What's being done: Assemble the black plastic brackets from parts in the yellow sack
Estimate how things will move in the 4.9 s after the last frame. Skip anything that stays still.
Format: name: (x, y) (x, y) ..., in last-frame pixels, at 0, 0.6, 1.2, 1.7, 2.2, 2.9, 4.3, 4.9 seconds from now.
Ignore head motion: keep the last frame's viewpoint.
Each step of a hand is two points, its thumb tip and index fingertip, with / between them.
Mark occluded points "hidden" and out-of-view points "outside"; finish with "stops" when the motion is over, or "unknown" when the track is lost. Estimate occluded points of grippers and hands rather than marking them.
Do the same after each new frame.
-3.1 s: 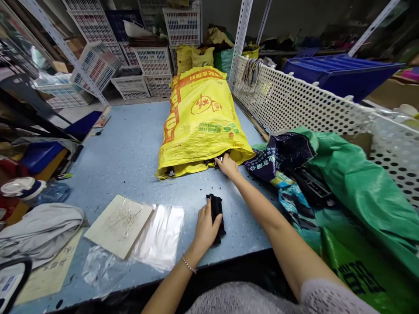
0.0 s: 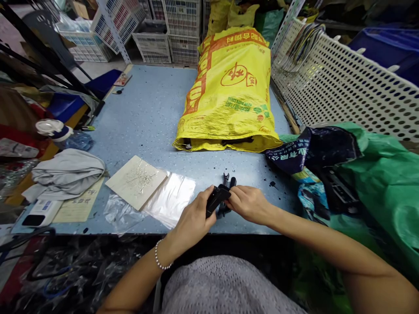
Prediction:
black plastic bracket: (217, 200) (213, 195) (208, 198) (203, 195) (208, 185) (231, 196) stops
black plastic bracket: hidden hidden hidden hidden hidden (212, 161) (223, 197) (223, 197)
black plastic bracket: hidden hidden hidden hidden hidden hidden (187, 147) (200, 178)
left hand: (212, 210)/(212, 185) (212, 206)/(209, 182) (209, 194)/(202, 183) (204, 189)/(196, 179) (203, 178)/(204, 178) (212, 166)/(206, 156) (194, 174)/(195, 172) (206, 179)/(205, 174)
right hand: (225, 198)/(231, 201) (226, 188)/(224, 202) (215, 189)/(218, 188) (210, 187)/(213, 201) (212, 200)/(219, 199) (219, 175)/(218, 171) (191, 150)/(190, 157) (210, 156)/(211, 172)

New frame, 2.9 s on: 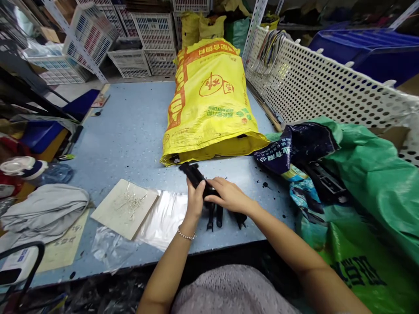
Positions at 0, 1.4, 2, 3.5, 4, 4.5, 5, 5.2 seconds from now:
black plastic bracket: (197, 180) (224, 212) stops
black plastic bracket: hidden (174, 163) (190, 195) (209, 221) stops
black plastic bracket: hidden hidden hidden hidden (201, 188) (188, 206) (195, 218) (191, 224)
left hand: (201, 181)/(194, 170) (184, 192)/(186, 188) (196, 197)/(194, 191) (203, 203)/(190, 189) (204, 190)/(207, 181) (188, 198)/(194, 194) (192, 210)/(199, 209) (189, 214)/(202, 211)
right hand: (209, 189)/(208, 184) (178, 165)/(179, 173) (196, 173)/(201, 188) unknown

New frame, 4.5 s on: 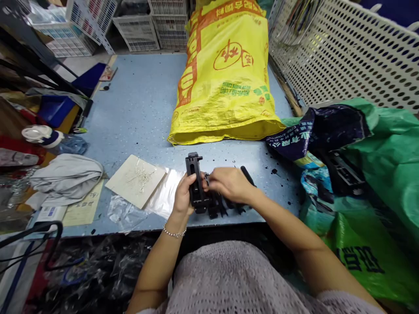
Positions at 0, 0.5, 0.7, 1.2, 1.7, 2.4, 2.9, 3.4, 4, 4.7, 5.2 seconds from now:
black plastic bracket: (211, 204) (211, 204) (211, 204) (211, 204) (211, 204) (211, 204) (211, 204) (214, 198) (192, 179) (172, 211) (86, 292)
black plastic bracket: (196, 181) (201, 195) (197, 199) (208, 186) (183, 177) (170, 205) (117, 257) hidden hidden hidden hidden
small clear plastic bag: hidden hidden hidden (175, 188) (172, 194) (150, 199) (113, 257) hidden hidden hidden hidden
small clear plastic bag: hidden hidden hidden hidden hidden hidden (170, 198) (170, 198) (172, 198) (152, 199) (87, 291)
left hand: (197, 173)/(202, 171) (199, 187)/(205, 188) (196, 190)/(208, 189) (184, 198)/(184, 198) (162, 197)/(169, 190) (152, 226)/(145, 208) (126, 281)/(134, 266) (91, 268)/(80, 284) (172, 194)/(171, 195) (157, 214)/(152, 195) (113, 278)/(117, 269)
right hand: (206, 182)/(208, 183) (239, 188)/(233, 178) (243, 190)/(236, 179) (218, 198)/(213, 189) (187, 193)/(185, 192) (179, 213)/(171, 224) (177, 249)/(171, 240) (218, 187)/(202, 187) (194, 186)/(187, 189) (184, 213)/(185, 212) (203, 208)/(200, 203)

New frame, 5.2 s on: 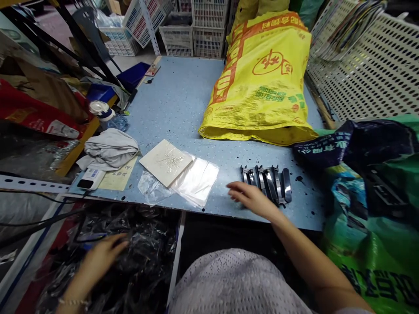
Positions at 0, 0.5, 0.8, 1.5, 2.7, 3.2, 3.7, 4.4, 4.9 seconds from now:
black plastic bracket: (268, 185) (268, 185) (268, 185) (268, 185) (268, 185) (268, 185) (266, 185) (205, 169) (203, 190)
black plastic bracket: (250, 181) (251, 186) (236, 179) (219, 167) (205, 177) (76, 258) hidden hidden hidden
small clear plastic bag: (199, 181) (199, 181) (199, 178) (198, 178) (201, 174) (75, 259) hidden hidden hidden
right hand: (230, 194)/(226, 190) (254, 195)/(259, 193) (243, 189)/(240, 182) (219, 177)/(216, 176) (209, 189)/(207, 189) (252, 189)/(248, 184) (267, 194)/(273, 190) (209, 181)/(207, 181) (211, 199)/(205, 181)

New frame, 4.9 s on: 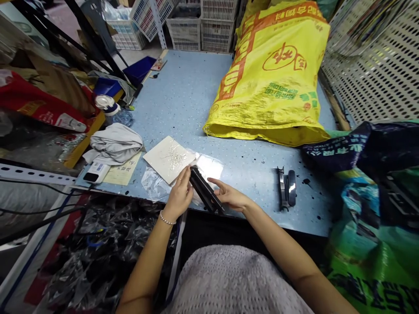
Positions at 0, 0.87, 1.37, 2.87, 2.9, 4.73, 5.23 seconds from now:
black plastic bracket: (287, 189) (287, 189) (286, 189) (215, 173) (215, 171) hidden hidden
black plastic bracket: (206, 189) (124, 236) hidden hidden hidden hidden hidden
yellow woven sack: (271, 75) (271, 75) (271, 75) (271, 75) (271, 75) (288, 59) (280, 64)
small clear plastic bag: (196, 174) (124, 235) hidden hidden hidden hidden hidden
small clear plastic bag: hidden (202, 178) (202, 178) (209, 165) (212, 166) hidden hidden
left hand: (191, 185)/(191, 165) (127, 240)/(131, 232) (136, 218)/(123, 229) (204, 191)/(212, 177) (207, 193)/(216, 179) (249, 97)/(244, 96) (248, 97)/(246, 90)
right hand: (213, 199)/(207, 180) (223, 204)/(216, 196) (292, 181)/(274, 175) (220, 174)/(213, 175) (218, 176)/(212, 174) unknown

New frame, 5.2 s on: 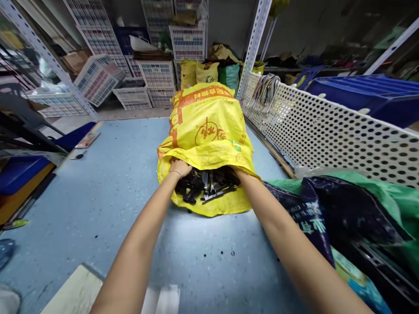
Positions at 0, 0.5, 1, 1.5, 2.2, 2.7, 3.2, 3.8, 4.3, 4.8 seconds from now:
black plastic bracket: hidden hidden (239, 296) outside outside outside outside stops
black plastic bracket: hidden hidden outside outside outside (204, 287) outside outside outside outside
black plastic bracket: hidden hidden hidden (223, 267) (223, 267) (223, 267) (223, 267) (223, 267) outside outside
yellow woven sack: (207, 141) (213, 159) (210, 166) stops
left hand: (193, 165)/(189, 156) (195, 210)/(187, 203) outside/(189, 278) outside outside outside outside outside outside outside
right hand: (228, 158)/(227, 153) (213, 196)/(216, 191) (237, 291)/(231, 266) outside outside (205, 294)/(213, 275) outside/(207, 309) (205, 293)/(206, 276) outside outside

